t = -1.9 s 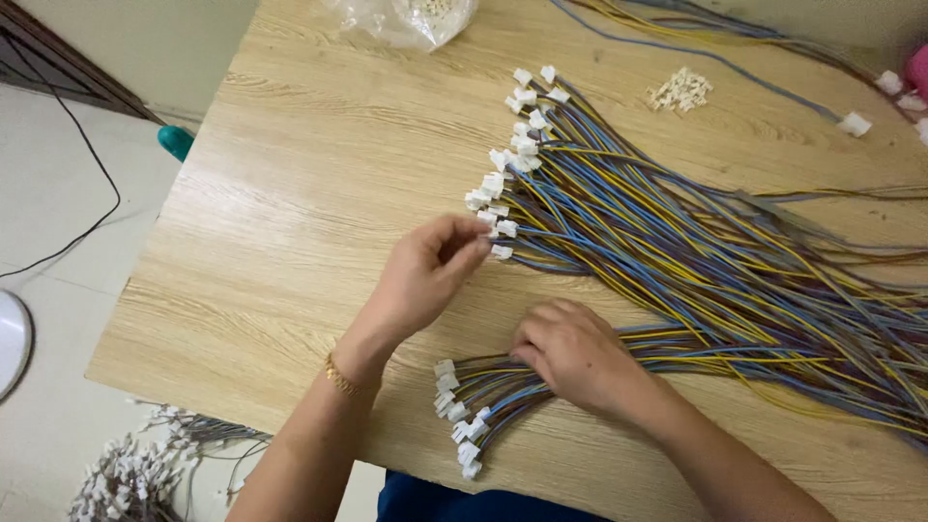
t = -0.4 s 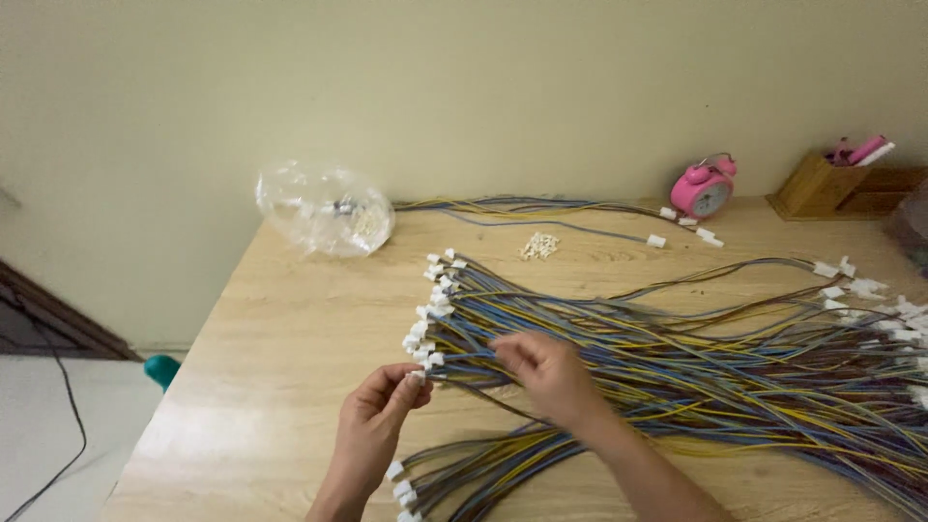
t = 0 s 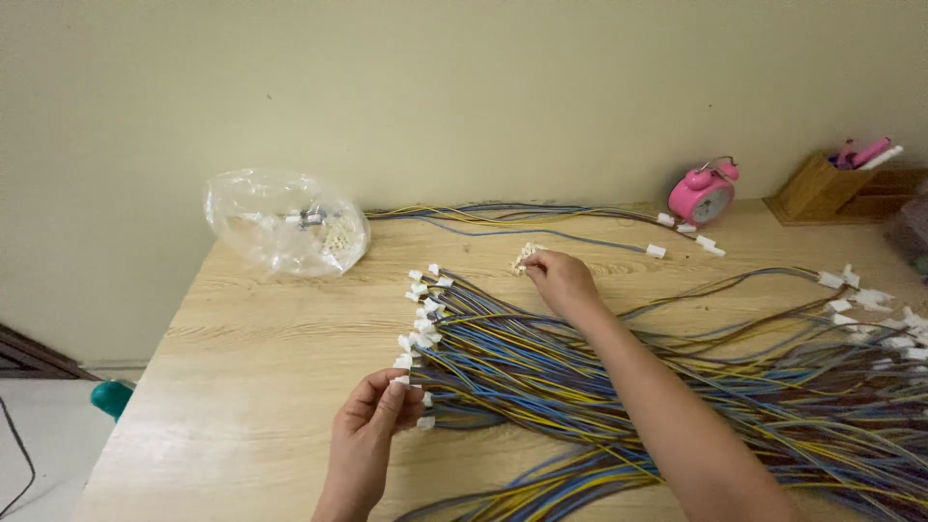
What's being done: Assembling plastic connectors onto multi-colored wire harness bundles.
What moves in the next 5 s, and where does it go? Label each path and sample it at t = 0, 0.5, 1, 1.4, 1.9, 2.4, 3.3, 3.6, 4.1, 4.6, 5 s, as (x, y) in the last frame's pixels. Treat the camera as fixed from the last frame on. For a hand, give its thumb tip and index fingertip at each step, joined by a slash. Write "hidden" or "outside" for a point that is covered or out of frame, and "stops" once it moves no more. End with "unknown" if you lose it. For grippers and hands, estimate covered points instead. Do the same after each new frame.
wire harness with white connector: (402, 381) (405, 368) (408, 370) (409, 378) (411, 367) (412, 370) (425, 381) (426, 378) (435, 383) stops
small white plastic clip: hidden hidden (484, 269) (488, 335) (451, 399) (454, 402) (449, 382) (448, 377) hidden hidden hidden
left hand: (397, 385)/(408, 376) (397, 373)/(409, 364) (401, 373)/(411, 365) (402, 381)/(411, 373) (403, 369)/(414, 362) (402, 371)/(414, 369) (421, 388)/(420, 375) (418, 387)/(422, 377) (429, 392)/(434, 382) (432, 397)/(433, 393) (432, 400)/(435, 394)
right hand: (526, 268)/(528, 266) (498, 257)/(503, 255) (491, 269)/(488, 275) (497, 331)/(478, 323) (459, 395)/(455, 396) (464, 397)/(451, 395) (454, 388)/(441, 377) (459, 379)/(448, 376) (441, 394)/(439, 379) (448, 399)/(446, 387) (454, 396)/(446, 388)

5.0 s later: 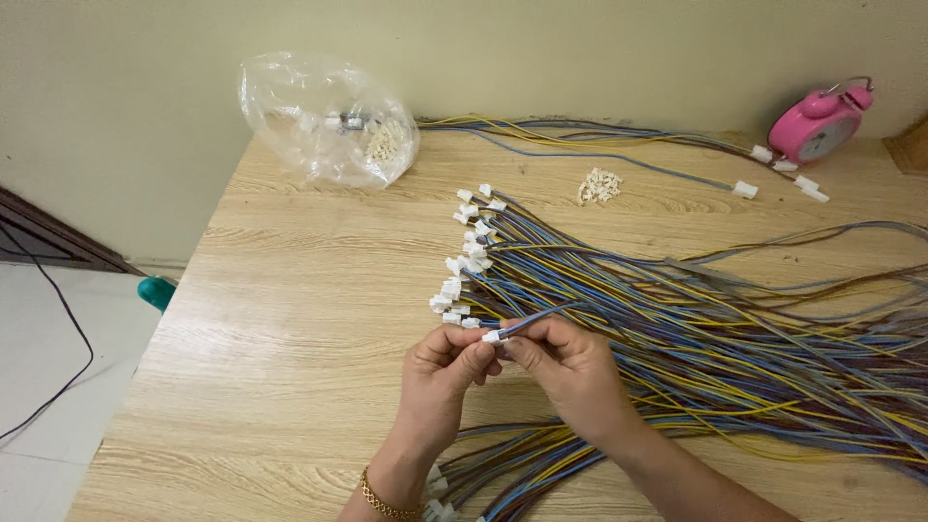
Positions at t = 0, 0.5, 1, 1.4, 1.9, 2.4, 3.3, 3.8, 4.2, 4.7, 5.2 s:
wire harness with white connector: (493, 336) (500, 333) (502, 338) (499, 339) (504, 340) (507, 343) (514, 332) (521, 336) (523, 337) (452, 323) (452, 326)
left hand: (486, 346)/(488, 340) (494, 338)/(499, 335) (495, 344)/(500, 340) (493, 345)/(496, 341) (500, 350)/(502, 342) (502, 348)/(506, 344) (501, 336)/(514, 334) (510, 342)/(519, 343) (512, 343)/(521, 341) (442, 330)/(450, 331) (441, 332)/(448, 331)
right hand: (514, 346)/(503, 336) (518, 345)/(509, 330) (514, 350)/(511, 335) (524, 351)/(512, 340) (529, 357)/(523, 348) (530, 357)/(526, 353) (538, 335)/(524, 331) (538, 341)/(526, 342) (540, 342)/(528, 340) (586, 218)/(587, 207) (557, 203)/(564, 206)

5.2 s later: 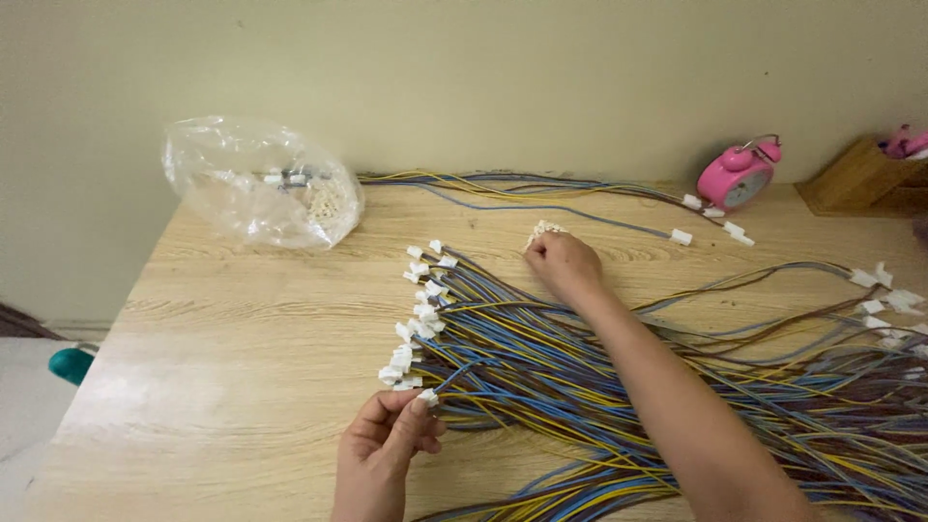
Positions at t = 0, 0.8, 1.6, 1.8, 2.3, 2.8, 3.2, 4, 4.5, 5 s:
wire harness with white connector: (429, 396) (499, 507) outside outside outside outside outside (552, 521) outside (543, 506)
left hand: (417, 404)/(425, 402) (450, 414)/(456, 405) (455, 425)/(464, 408) (455, 423)/(462, 407) (469, 429)/(477, 416) (479, 436)/(487, 421) (475, 428)/(481, 414) (476, 426)/(482, 412) (482, 428)/(487, 416) (473, 416)/(480, 402)
right hand: (527, 253)/(534, 256) (536, 425)/(521, 406) (499, 433)/(489, 420) (502, 432)/(492, 422) (497, 437)/(485, 415) (507, 439)/(491, 415) (509, 430)/(496, 422) (510, 429)/(495, 418) (512, 428)/(496, 423) (513, 411)/(497, 414)

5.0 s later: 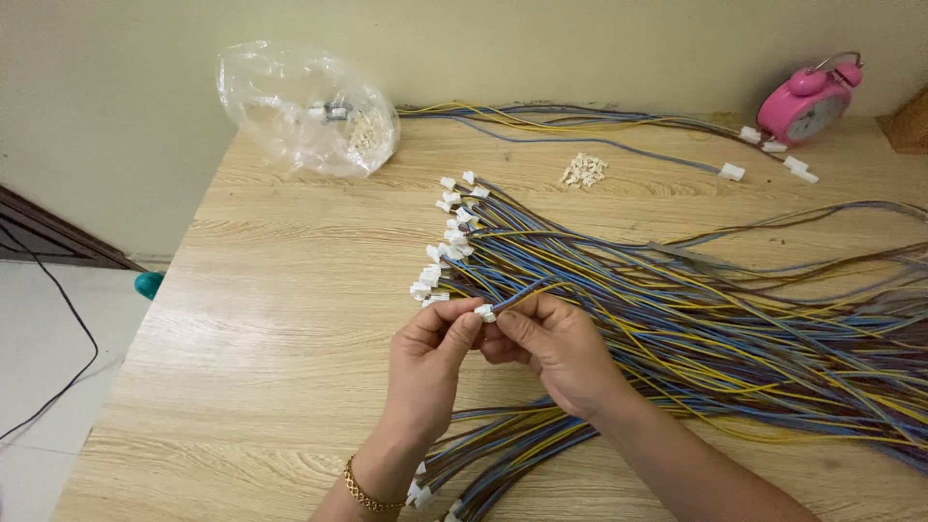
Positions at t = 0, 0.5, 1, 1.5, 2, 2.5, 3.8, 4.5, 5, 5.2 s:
wire harness with white connector: (486, 312) (481, 298) (377, 450) stops
wire harness with white connector: hidden hidden hidden (419, 326) (429, 304) (432, 306) (430, 302) (434, 303) stops
small white plastic clip: hidden hidden hidden hidden hidden hidden (528, 255) (489, 317) (463, 319) (466, 312)
left hand: (474, 317)/(482, 307) (470, 298)/(474, 291) (401, 294)/(397, 279) (414, 328)/(427, 313) (423, 305)/(432, 292) (430, 309)/(439, 302) (425, 304)/(434, 295) (430, 307)/(436, 295) stops
right hand: (512, 315)/(498, 318) (505, 304)/(498, 315) (457, 405)/(467, 393) (483, 344)/(486, 329) (477, 326)/(471, 320) (475, 293)/(478, 287) (536, 260)/(529, 251) (498, 317)/(491, 317) (473, 323)/(464, 312) (471, 320)/(465, 307)

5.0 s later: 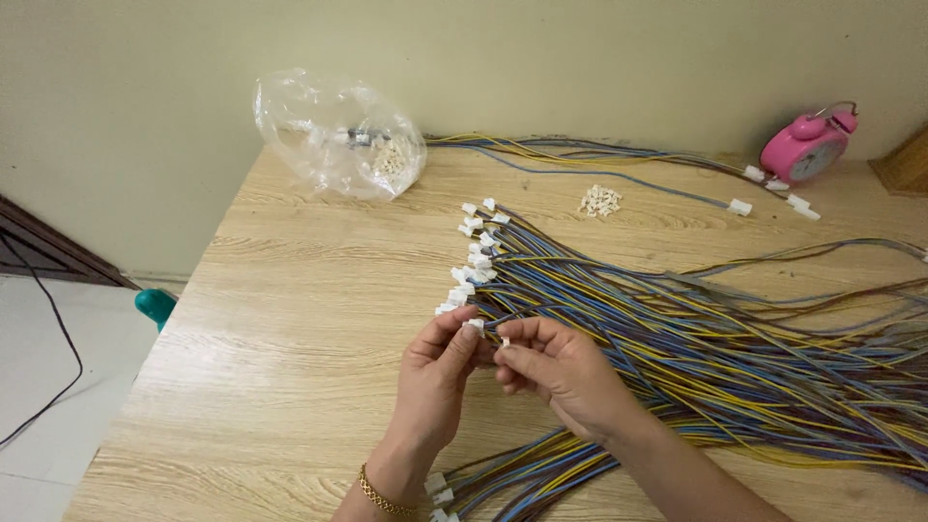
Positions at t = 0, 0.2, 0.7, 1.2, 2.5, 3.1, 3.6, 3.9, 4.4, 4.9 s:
left hand: (469, 330)/(477, 312) (473, 332)/(476, 314) (475, 337)/(482, 323) (479, 340)/(486, 329) (451, 334)/(458, 324) (456, 334)/(461, 324) (460, 316)/(467, 308) (461, 318)/(468, 307) (477, 325)/(482, 314) (480, 331)/(486, 320)
right hand: (516, 347)/(504, 336) (513, 344)/(504, 331) (504, 337)/(498, 329) (502, 341)/(498, 332) (548, 334)/(537, 329) (586, 216)/(596, 215) (587, 246)/(589, 254) (471, 397)/(464, 387) (506, 328)/(494, 316) (506, 331)/(494, 329)

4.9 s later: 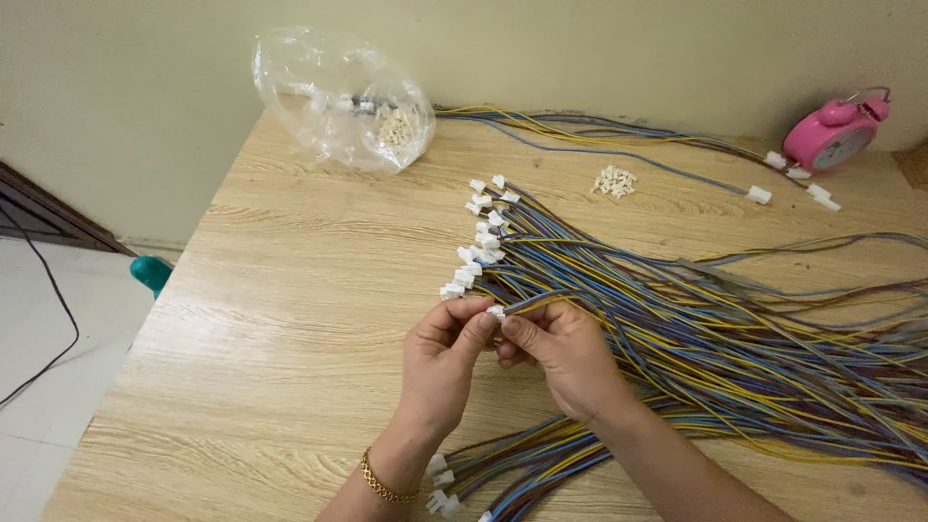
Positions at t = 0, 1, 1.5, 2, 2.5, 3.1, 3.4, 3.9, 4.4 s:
wire harness with white connector: (497, 312) (439, 455) stops
wire harness with white connector: hidden (455, 271) (455, 358) (474, 300) (469, 295) (459, 305) (455, 307) (460, 306) (463, 301)
left hand: (486, 317)/(492, 306) (452, 284)/(448, 267) (444, 359)/(463, 355) (462, 298)/(472, 294) (465, 300)/(474, 281) (458, 310)/(465, 298) (453, 311)/(458, 296) (459, 311)/(462, 296) (462, 305)/(468, 290)
right hand: (513, 318)/(501, 316) (497, 433)/(500, 412) (522, 369)/(531, 365) (514, 336)/(517, 313) (520, 306)/(512, 311) (549, 250)/(541, 252) (595, 185)/(596, 178) (582, 192)/(579, 207) (564, 304)/(543, 299)

